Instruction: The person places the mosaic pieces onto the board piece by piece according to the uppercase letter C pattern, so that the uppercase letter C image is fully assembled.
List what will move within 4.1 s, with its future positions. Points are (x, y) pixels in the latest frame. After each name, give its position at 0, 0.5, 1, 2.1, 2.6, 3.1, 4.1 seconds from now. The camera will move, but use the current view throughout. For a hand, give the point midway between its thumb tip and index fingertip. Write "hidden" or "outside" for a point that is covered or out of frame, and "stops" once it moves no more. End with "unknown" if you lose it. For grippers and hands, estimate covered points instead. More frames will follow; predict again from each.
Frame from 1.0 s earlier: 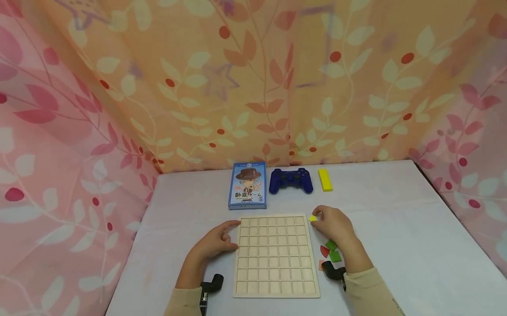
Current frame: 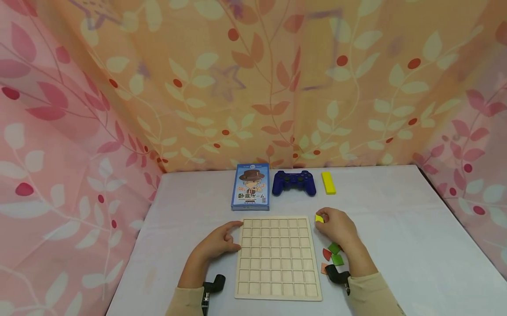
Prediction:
yellow quarter-circle mosaic piece: (319, 219) (319, 212) (311, 212) (284, 228) (284, 231) stops
right hand: (317, 221) (316, 214) (309, 214) (280, 230) (281, 233) (281, 234) (282, 226)

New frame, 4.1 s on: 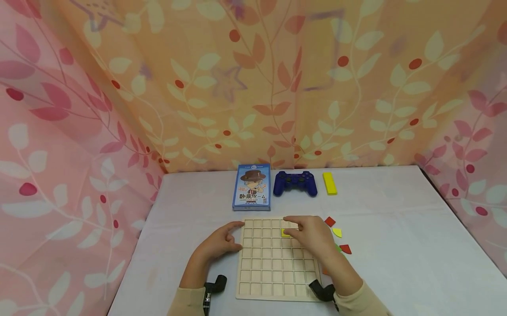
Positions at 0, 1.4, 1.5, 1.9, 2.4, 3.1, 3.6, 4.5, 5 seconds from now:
red square mosaic piece: (330, 222) (330, 222) (330, 222) (330, 222) (330, 222) (331, 220) (330, 211) (308, 211) (292, 217)
right hand: (283, 226) (331, 208) (333, 208) (337, 214) (334, 226) (335, 228) (335, 218) (312, 215) (296, 222)

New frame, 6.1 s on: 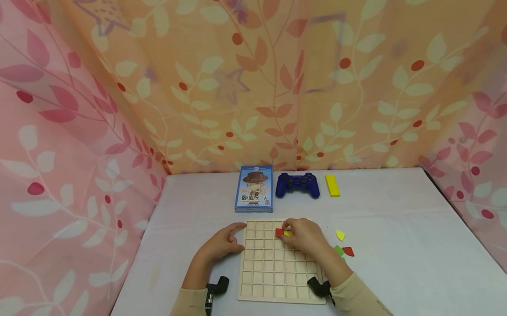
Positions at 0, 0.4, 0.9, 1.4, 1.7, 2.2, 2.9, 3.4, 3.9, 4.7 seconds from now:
yellow quarter-circle mosaic piece: (341, 235) (341, 235) (341, 235) (341, 235) (341, 235) (341, 235) (341, 235) (341, 235) (336, 232) (332, 226)
right hand: (281, 235) (280, 237) (279, 234) (287, 227) (297, 223) (317, 218) (340, 222) (343, 233) (337, 235) (334, 229)

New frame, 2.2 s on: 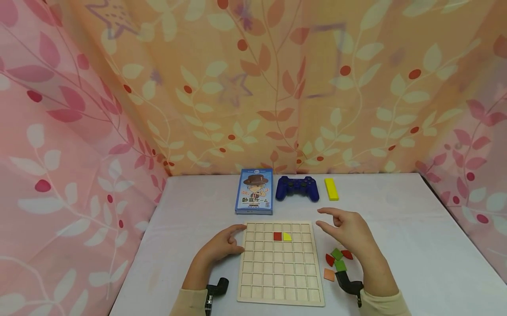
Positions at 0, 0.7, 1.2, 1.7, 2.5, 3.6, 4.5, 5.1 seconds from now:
yellow quarter-circle mosaic piece: (339, 238) (339, 238) (339, 238) (335, 235) (331, 228) (312, 216) (275, 224) (267, 232)
right hand: (317, 220) (339, 224) (342, 236) (336, 237) (333, 232) (314, 219) (276, 227) (268, 236)

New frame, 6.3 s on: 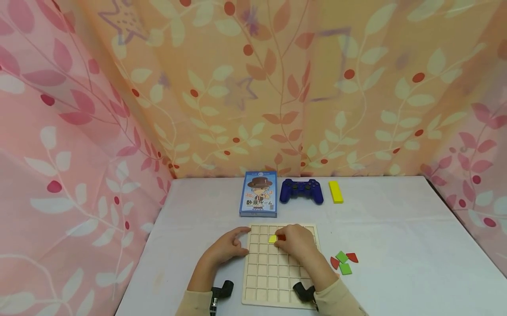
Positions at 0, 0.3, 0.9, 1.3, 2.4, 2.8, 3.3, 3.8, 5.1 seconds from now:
green square mosaic piece: (341, 256) (341, 256) (341, 256) (341, 256) (341, 256) (340, 256) (341, 256) (344, 242) (297, 225)
right hand: (274, 241) (276, 234) (295, 228) (313, 228) (346, 258) (343, 259) (344, 261) (349, 249) (300, 229)

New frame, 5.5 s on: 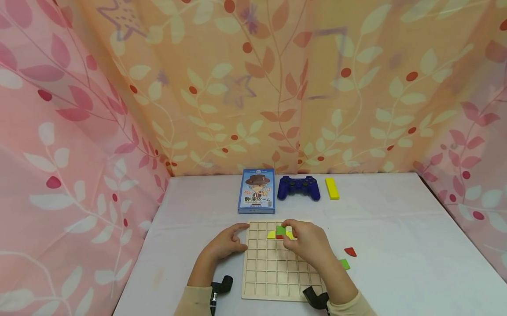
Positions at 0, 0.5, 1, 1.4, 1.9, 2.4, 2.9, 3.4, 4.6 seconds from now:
green square mosaic piece: (280, 231) (272, 240) stops
right hand: (283, 234) (275, 243) (273, 247) (273, 247) (276, 239) (292, 233) (309, 234) (329, 237) (346, 267)

